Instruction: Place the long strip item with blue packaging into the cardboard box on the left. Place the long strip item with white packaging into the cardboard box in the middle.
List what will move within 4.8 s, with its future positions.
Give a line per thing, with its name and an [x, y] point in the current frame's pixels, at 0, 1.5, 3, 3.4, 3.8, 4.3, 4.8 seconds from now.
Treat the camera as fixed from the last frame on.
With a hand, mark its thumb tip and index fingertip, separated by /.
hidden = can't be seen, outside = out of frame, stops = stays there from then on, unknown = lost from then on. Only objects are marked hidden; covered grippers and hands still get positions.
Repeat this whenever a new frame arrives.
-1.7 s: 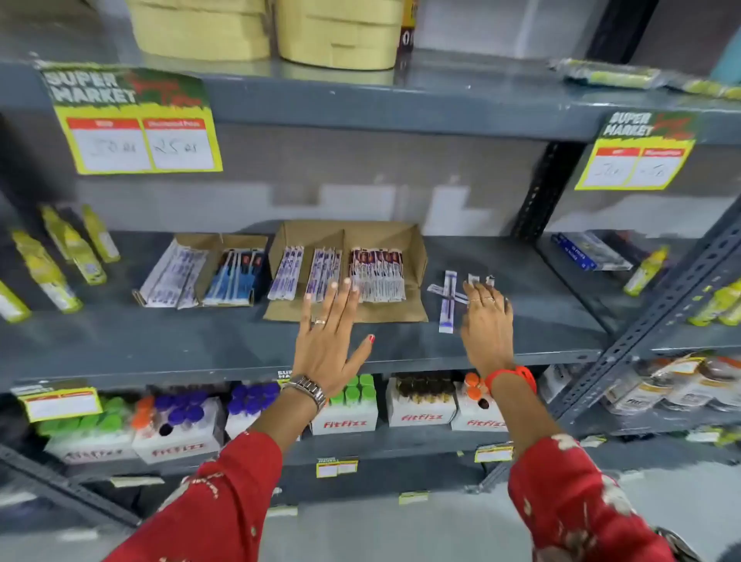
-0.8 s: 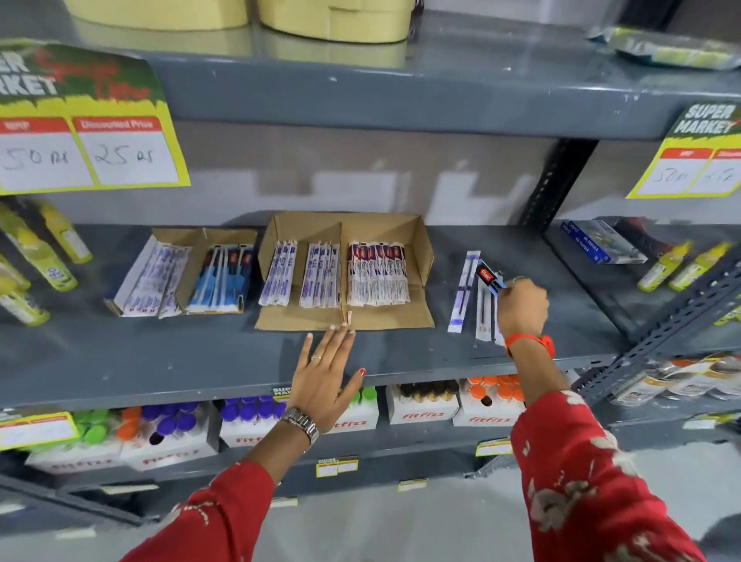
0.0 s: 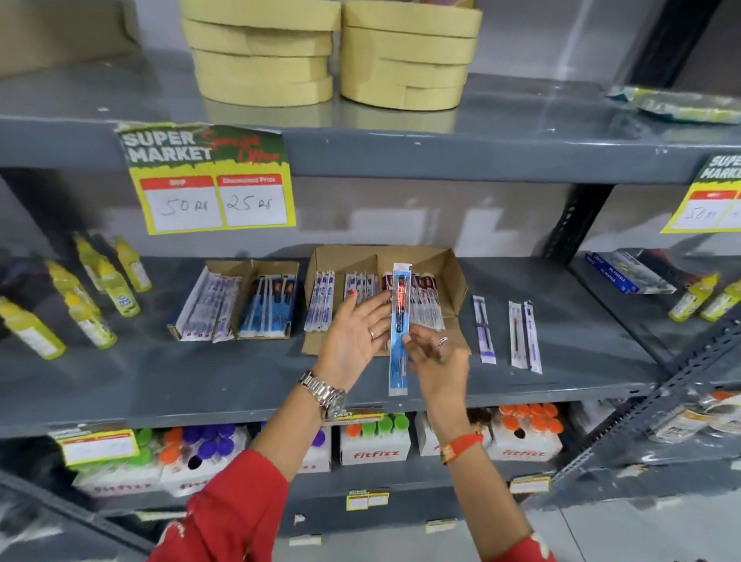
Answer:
blue packaged pen strip: [399, 329] [267, 304] hidden hidden hidden hidden hidden
white packaged pen strip with purple print: [484, 329] [484, 329] [475, 317] [384, 307] [344, 290] [219, 299] [218, 289]
left hand: [359, 293]/[393, 299] [239, 385]/[239, 362] [374, 359]/[372, 335] [341, 292]/[371, 296] [296, 277]/[335, 278] [176, 364]/[161, 338] [182, 380]/[174, 352]
right hand: [403, 342]/[398, 329] [303, 293]/[294, 294] [484, 337]/[482, 334] [387, 341]/[381, 331] [342, 325]/[337, 316] [211, 319]/[212, 307] [219, 314]/[215, 311]

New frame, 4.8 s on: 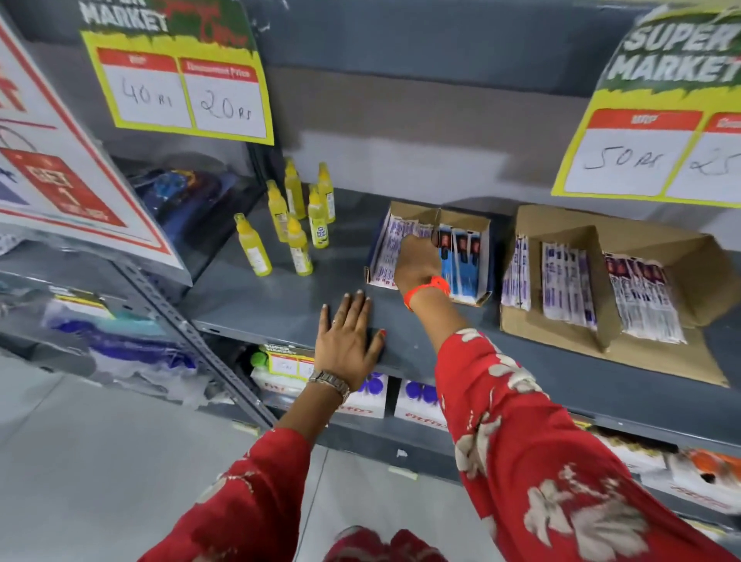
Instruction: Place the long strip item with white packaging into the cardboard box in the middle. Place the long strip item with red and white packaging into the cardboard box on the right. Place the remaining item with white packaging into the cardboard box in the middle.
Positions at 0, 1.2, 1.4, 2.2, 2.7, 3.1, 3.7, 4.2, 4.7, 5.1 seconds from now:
red and white packaged pen strip: hidden outside outside outside [718, 316] [701, 317] [699, 313] [699, 313] [699, 313] hidden
left hand: [381, 328]/[366, 294] [641, 415]/[620, 364] [643, 416]/[620, 365] [733, 275]/outside [710, 360]/[697, 315] [651, 436]/[637, 380] [649, 429]/[636, 381] [633, 426]/[618, 388] [647, 427]/[633, 380] [666, 392]/[667, 357]
right hand: [416, 266]/[408, 260] outside outside outside [712, 350]/[710, 338] [712, 329]/[705, 325] [724, 324]/[713, 335] outside outside outside

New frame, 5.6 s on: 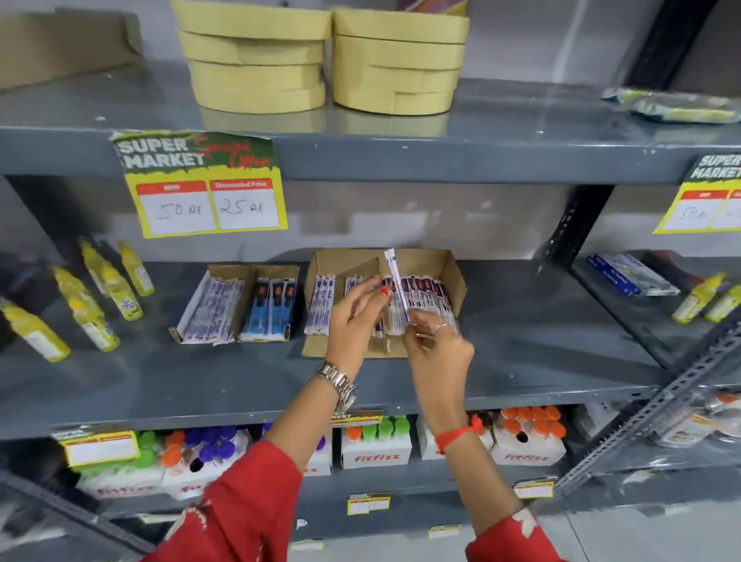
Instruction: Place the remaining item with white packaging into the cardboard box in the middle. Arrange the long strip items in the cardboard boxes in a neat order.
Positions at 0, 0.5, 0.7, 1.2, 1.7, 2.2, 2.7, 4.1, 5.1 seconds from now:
slim white packaged pen strip: [399, 290] [365, 303] [357, 296] [337, 308] [329, 301] [327, 302] hidden hidden hidden
left hand: [383, 297]/[383, 278] [363, 290]/[368, 275] [356, 276]/[362, 261] [324, 362]/[325, 338] [326, 386]/[321, 348] [314, 375]/[308, 340] [196, 358]/[164, 331] [198, 359]/[169, 325] [250, 374]/[235, 336]
right hand: [411, 327]/[408, 310] [377, 331]/[384, 312] [364, 329]/[364, 316] [337, 319]/[342, 317] [340, 309]/[330, 310] [342, 305]/[338, 306] [223, 337]/[221, 313] [196, 311]/[206, 298] [254, 329]/[261, 315]

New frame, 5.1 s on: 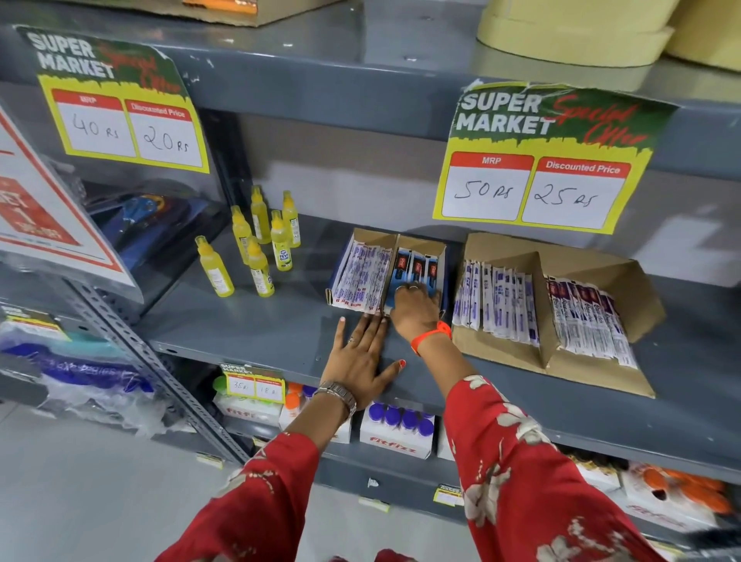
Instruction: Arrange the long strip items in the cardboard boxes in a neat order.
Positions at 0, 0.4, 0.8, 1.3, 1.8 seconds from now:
left hand: [403, 357]/[385, 311] [408, 352]/[383, 312] [459, 385]/[436, 337] [460, 379]/[438, 334] [522, 409]/[495, 364]
right hand: [399, 306]/[403, 291] [469, 297]/[459, 269] [482, 342]/[482, 320] [515, 326]/[518, 297] [576, 360]/[584, 343]

